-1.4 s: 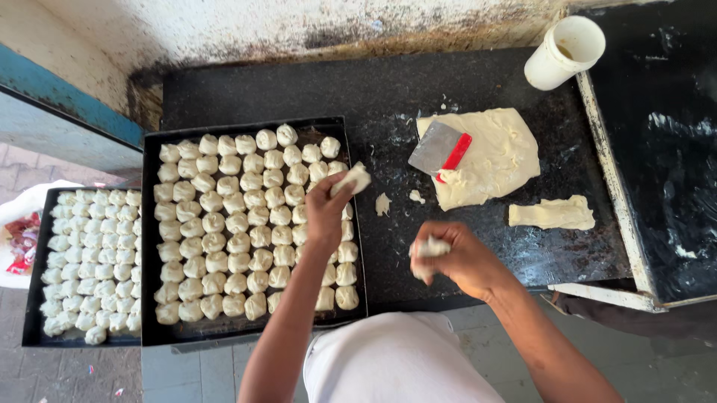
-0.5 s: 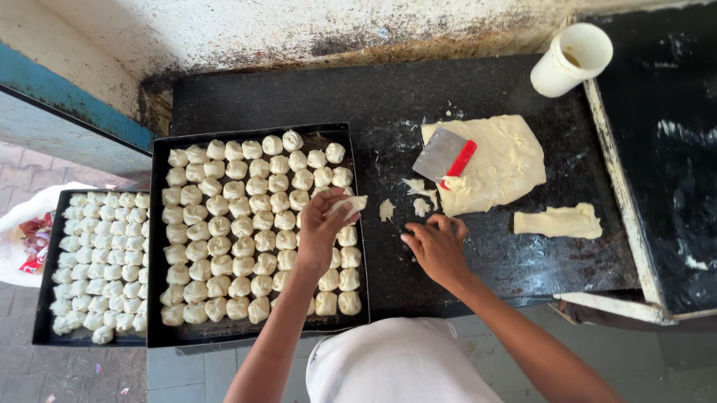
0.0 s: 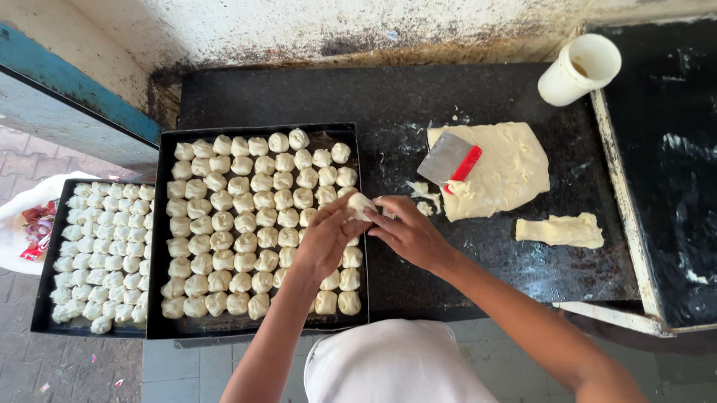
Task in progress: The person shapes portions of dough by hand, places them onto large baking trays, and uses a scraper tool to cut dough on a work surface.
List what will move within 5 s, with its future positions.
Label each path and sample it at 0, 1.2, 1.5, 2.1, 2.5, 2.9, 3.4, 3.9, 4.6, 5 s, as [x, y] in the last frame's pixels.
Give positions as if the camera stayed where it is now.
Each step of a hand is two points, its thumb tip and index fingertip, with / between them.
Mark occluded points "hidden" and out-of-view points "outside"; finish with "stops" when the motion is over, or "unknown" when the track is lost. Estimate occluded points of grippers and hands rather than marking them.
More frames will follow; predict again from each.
metal dough scraper with red handle: [449, 160] [449, 160] [449, 160] [449, 160] [449, 160] [449, 160] [449, 160] [459, 168] [485, 162] [471, 176]
small knotted dough ball: [361, 206] [323, 135] stops
small round dough portion: [531, 229] [531, 229] [531, 229] [536, 225] [422, 237] [422, 239] [438, 229] [509, 213] stops
left hand: [346, 203]/[356, 189] [295, 216]/[273, 186] [346, 229]/[346, 225] [393, 243]/[391, 234] [426, 247]/[418, 225] [405, 243]/[399, 234] [408, 251]/[404, 226] [405, 259]/[408, 231] [407, 230]/[413, 222] [409, 234]/[411, 221]
right hand: [373, 234]/[364, 213] [350, 171]/[341, 161] [505, 219]/[513, 214] [516, 237]/[534, 225] [415, 255]/[425, 219] [442, 243]/[432, 226] [444, 194]/[451, 182] [463, 159]/[479, 144] [477, 168]/[478, 145] [417, 238]/[405, 226]

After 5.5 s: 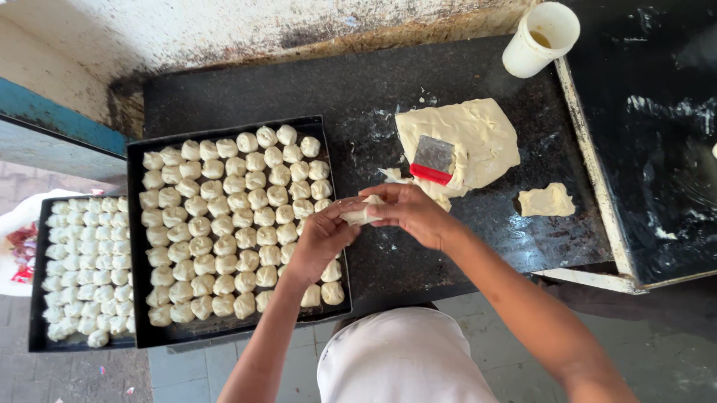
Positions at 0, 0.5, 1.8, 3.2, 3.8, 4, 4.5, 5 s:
small knotted dough ball: [363, 210] [329, 175] hidden [306, 132] stops
small round dough portion: [441, 201] [441, 201] [441, 201] [376, 226] [392, 234] [385, 250] [379, 213] [370, 206]
left hand: [359, 231]/[366, 205] [332, 191]/[329, 173] [251, 233]/[246, 184] [370, 239]/[369, 206] [375, 248]/[380, 238] [363, 213]/[368, 208] [382, 217]/[388, 197] [371, 219]/[355, 179]
right hand: [371, 214]/[361, 201] [380, 222]/[394, 183] [306, 221]/[287, 207] [380, 221]/[382, 218] [381, 235]/[382, 230] [413, 264]/[414, 268] [380, 224]/[377, 203] [383, 216]/[379, 192]

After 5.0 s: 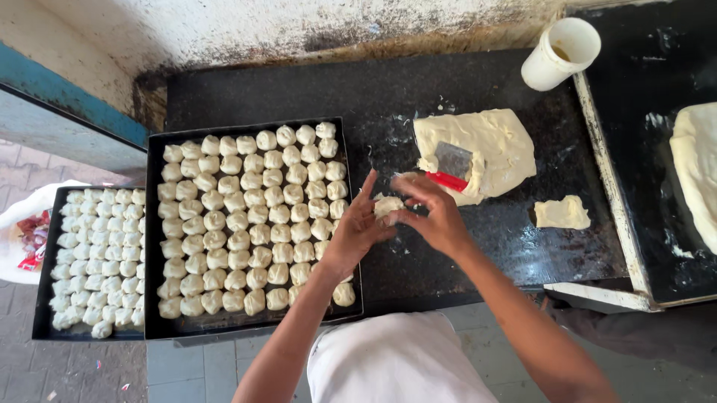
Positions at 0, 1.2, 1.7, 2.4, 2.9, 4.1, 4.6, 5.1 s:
small round dough portion: [388, 208] [367, 231] [374, 234] [431, 231] [403, 233] [386, 152] stops
small lumpy dough ball: hidden hidden hidden hidden hidden [419, 196] [405, 200] [392, 214]
left hand: [388, 222]/[372, 182] [363, 235]/[367, 213] [381, 244]/[392, 216] [380, 242]/[383, 238] [359, 240]/[359, 235] [364, 243]/[366, 235] [370, 233]/[372, 225] [378, 231]/[361, 203]
right hand: [399, 220]/[396, 196] [379, 247]/[369, 237] [389, 225]/[382, 205] [454, 199]/[425, 215] [393, 238]/[397, 218] [419, 209]/[414, 198] [410, 210]/[403, 189] [394, 215]/[395, 209]

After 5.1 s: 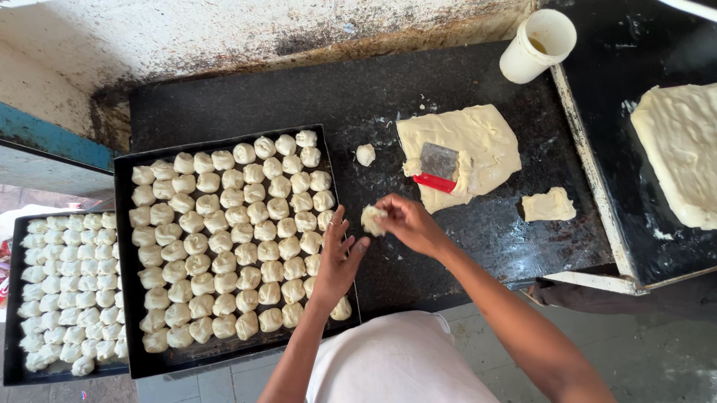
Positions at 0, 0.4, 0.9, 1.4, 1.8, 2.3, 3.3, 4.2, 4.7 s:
small lumpy dough ball: [373, 219] [362, 219] [367, 237] [392, 213] [369, 228] [346, 255] [347, 274] [337, 285] [356, 252]
left hand: [360, 240]/[341, 212] [359, 239]/[354, 211] [365, 241]/[370, 226] [392, 214]/[394, 204] [371, 249]/[343, 206] [349, 270]/[333, 238] [346, 278]/[343, 259] [345, 288]/[329, 269] [354, 257]/[347, 243]
right hand: [375, 220]/[376, 214] [405, 186]/[401, 161] [389, 209]/[395, 201] [397, 261]/[405, 224] [372, 229]/[365, 211] [356, 246]/[341, 239] [375, 297]/[351, 283] [360, 303]/[341, 289] [386, 268]/[374, 261]

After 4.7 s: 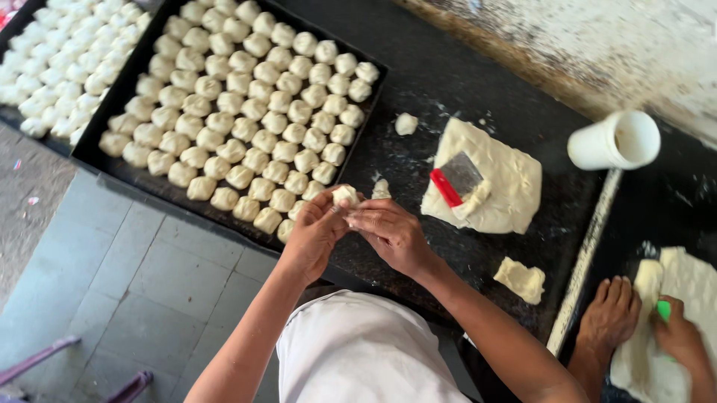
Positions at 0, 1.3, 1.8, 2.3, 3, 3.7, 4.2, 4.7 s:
small lumpy dough ball: [346, 198] [383, 213] [409, 173] [427, 139] stops
left hand: [341, 200]/[344, 186] [378, 218]/[392, 199] [366, 198]/[337, 154] [328, 208]/[316, 175] [308, 222]/[314, 207] [311, 216]/[300, 193] [317, 218]/[306, 190] [319, 220]/[313, 190]
right hand: [360, 229]/[355, 214] [382, 216]/[385, 191] [406, 186]/[407, 162] [468, 114]/[452, 110] [372, 201]/[374, 183] [419, 224]/[456, 199] [649, 358]/[683, 379] outside/[694, 385]

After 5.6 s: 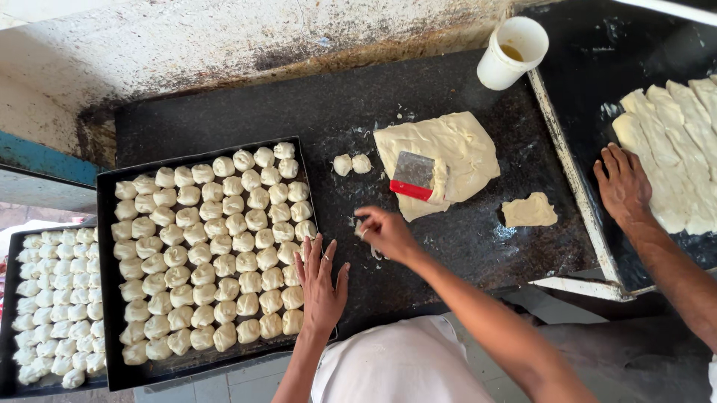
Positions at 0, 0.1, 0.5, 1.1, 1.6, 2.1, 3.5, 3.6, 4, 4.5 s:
ragged dough scrap: [365, 233] [374, 234] [389, 228] [389, 228] [389, 228] [389, 228] [389, 228] [389, 228] hidden hidden
short dough strip: hidden hidden hidden hidden hidden hidden [399, 200] [399, 200] [409, 204] [413, 234]
left hand: [344, 266]/[333, 242] [341, 266]/[331, 242] [354, 258]/[349, 235] [374, 218]/[357, 182] [419, 230]/[409, 115] [415, 172]/[428, 186] [389, 213]/[372, 190] [392, 216]/[375, 187] [402, 208]/[401, 202] [413, 248]/[405, 232]
right hand: [364, 235]/[356, 214] [375, 225]/[366, 204] [417, 194]/[430, 174] [615, 93]/[529, 62] [679, 58]/[551, 13] [549, 90]/[478, 109] [415, 209]/[418, 194] [415, 209]/[415, 196] [423, 205]/[424, 171] [421, 237]/[414, 226]

